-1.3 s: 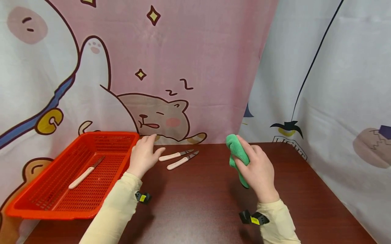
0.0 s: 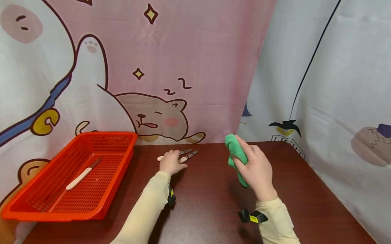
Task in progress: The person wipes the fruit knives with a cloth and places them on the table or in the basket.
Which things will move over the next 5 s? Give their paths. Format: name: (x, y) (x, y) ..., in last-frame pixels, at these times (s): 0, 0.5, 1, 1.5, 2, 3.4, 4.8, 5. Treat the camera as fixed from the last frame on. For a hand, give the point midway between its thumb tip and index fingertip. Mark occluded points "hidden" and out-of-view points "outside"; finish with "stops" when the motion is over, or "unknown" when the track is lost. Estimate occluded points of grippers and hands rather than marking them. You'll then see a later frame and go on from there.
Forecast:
green cloth: (236, 152) (235, 153) (235, 154) (236, 154) (235, 153) (211, 161) (205, 167) (205, 167)
fruit knife with cream handle: (183, 159) (184, 159) (185, 161) (187, 162) (192, 160) (193, 164) (193, 171) (193, 171)
left hand: (188, 161) (186, 164) (185, 166) (189, 167) (196, 163) (200, 166) (202, 172) (202, 172)
right hand: (240, 147) (238, 147) (238, 148) (239, 148) (238, 148) (216, 159) (209, 165) (209, 165)

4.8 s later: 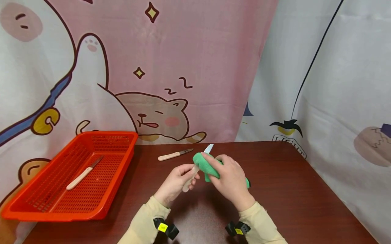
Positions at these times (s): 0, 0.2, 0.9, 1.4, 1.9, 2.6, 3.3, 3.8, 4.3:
green cloth: (206, 167) (206, 167) (216, 159) (220, 157) (231, 153) (239, 150) (212, 161) (203, 168) (205, 165)
right hand: (211, 165) (210, 165) (220, 158) (225, 155) (236, 150) (242, 146) (217, 159) (209, 165) (209, 162)

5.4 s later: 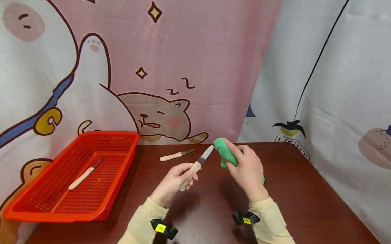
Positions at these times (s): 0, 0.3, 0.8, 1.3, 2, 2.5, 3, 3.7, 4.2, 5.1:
green cloth: (226, 153) (229, 152) (219, 156) (209, 161) (203, 167) (207, 165) (215, 159) (223, 156) (229, 152) (231, 152)
fruit knife with cream handle: (196, 167) (196, 167) (194, 166) (193, 166) (190, 171) (194, 168) (196, 168) (198, 168) (198, 169) (187, 159)
left hand: (203, 172) (202, 171) (200, 169) (200, 168) (200, 169) (200, 170) (203, 171) (204, 173) (204, 174) (191, 163)
right hand: (230, 151) (233, 149) (225, 153) (215, 160) (209, 165) (212, 163) (219, 157) (227, 153) (234, 150) (235, 150)

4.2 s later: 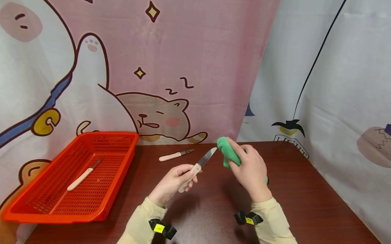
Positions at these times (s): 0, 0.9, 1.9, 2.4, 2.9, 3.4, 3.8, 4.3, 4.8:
green cloth: (229, 152) (230, 152) (216, 157) (204, 167) (206, 166) (220, 157) (224, 155) (228, 152) (210, 162)
fruit knife with cream handle: (197, 169) (186, 159) (187, 157) (191, 163) stops
left hand: (203, 174) (190, 162) (186, 158) (191, 162) stops
right hand: (233, 150) (234, 149) (221, 155) (209, 164) (211, 162) (225, 154) (229, 152) (233, 149) (216, 159)

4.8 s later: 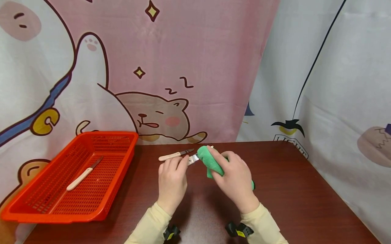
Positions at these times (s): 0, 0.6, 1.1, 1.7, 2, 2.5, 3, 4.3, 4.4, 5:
green cloth: (210, 161) (203, 167) (212, 161) (222, 155) (226, 153) (227, 152) (213, 160) (205, 166) (206, 165) (215, 159)
right hand: (215, 159) (207, 165) (217, 158) (226, 153) (230, 151) (231, 150) (218, 157) (209, 164) (210, 163) (219, 156)

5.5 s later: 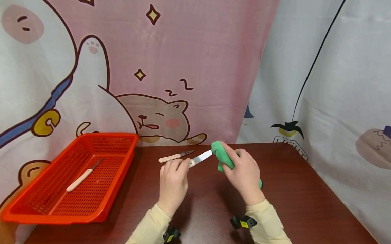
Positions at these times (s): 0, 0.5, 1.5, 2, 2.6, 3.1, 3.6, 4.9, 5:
green cloth: (222, 156) (230, 153) stops
fruit knife with cream handle: (192, 163) (186, 161) (110, 135) (100, 150) (100, 162) (102, 168) hidden (100, 175) (100, 175)
left hand: (193, 164) (186, 162) (113, 138) (102, 153) (103, 165) (106, 168) unknown
right hand: (227, 154) (234, 151) stops

